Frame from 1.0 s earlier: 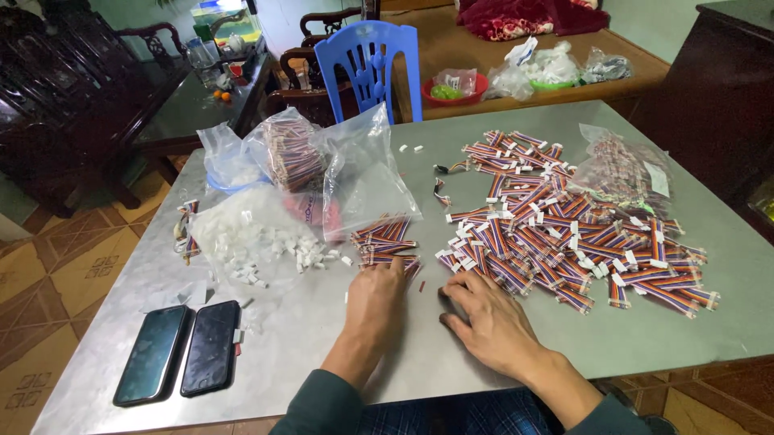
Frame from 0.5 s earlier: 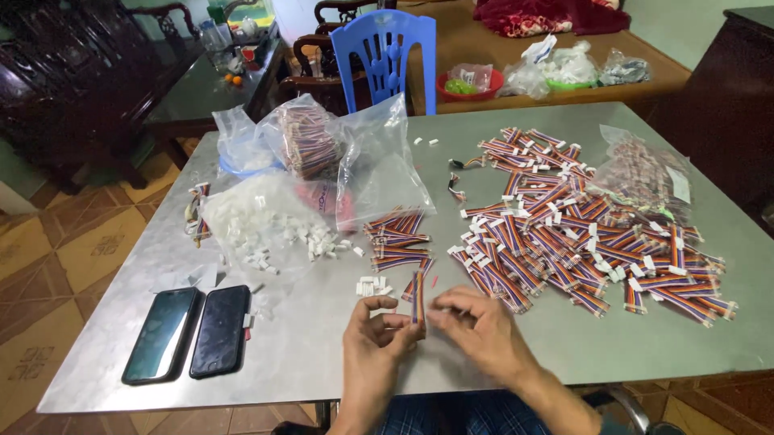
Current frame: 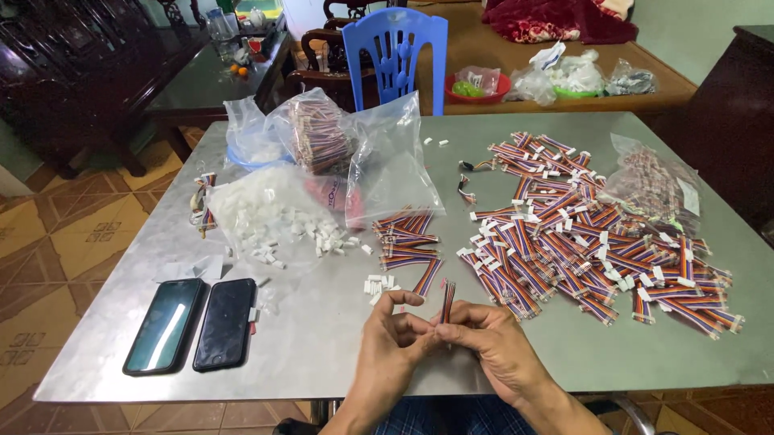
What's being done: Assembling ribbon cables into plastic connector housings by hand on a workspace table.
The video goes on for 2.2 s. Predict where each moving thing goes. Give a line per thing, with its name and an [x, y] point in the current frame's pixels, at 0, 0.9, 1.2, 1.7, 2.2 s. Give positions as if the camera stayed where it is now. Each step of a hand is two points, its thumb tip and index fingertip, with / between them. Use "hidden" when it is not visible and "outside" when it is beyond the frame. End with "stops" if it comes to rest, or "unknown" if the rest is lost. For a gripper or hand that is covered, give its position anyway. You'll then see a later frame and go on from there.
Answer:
multicolored ribbon cable: [447, 311] [455, 363] [437, 327] [466, 313] [457, 315]
left hand: [444, 330]/[420, 305] [448, 333]/[438, 336] [432, 317]/[430, 326] [398, 313]/[390, 310] [398, 308]/[394, 289]
right hand: [436, 331]/[445, 338] [435, 345]/[453, 356] [436, 330]/[434, 338] [456, 307]/[456, 311] [449, 311]/[455, 321]

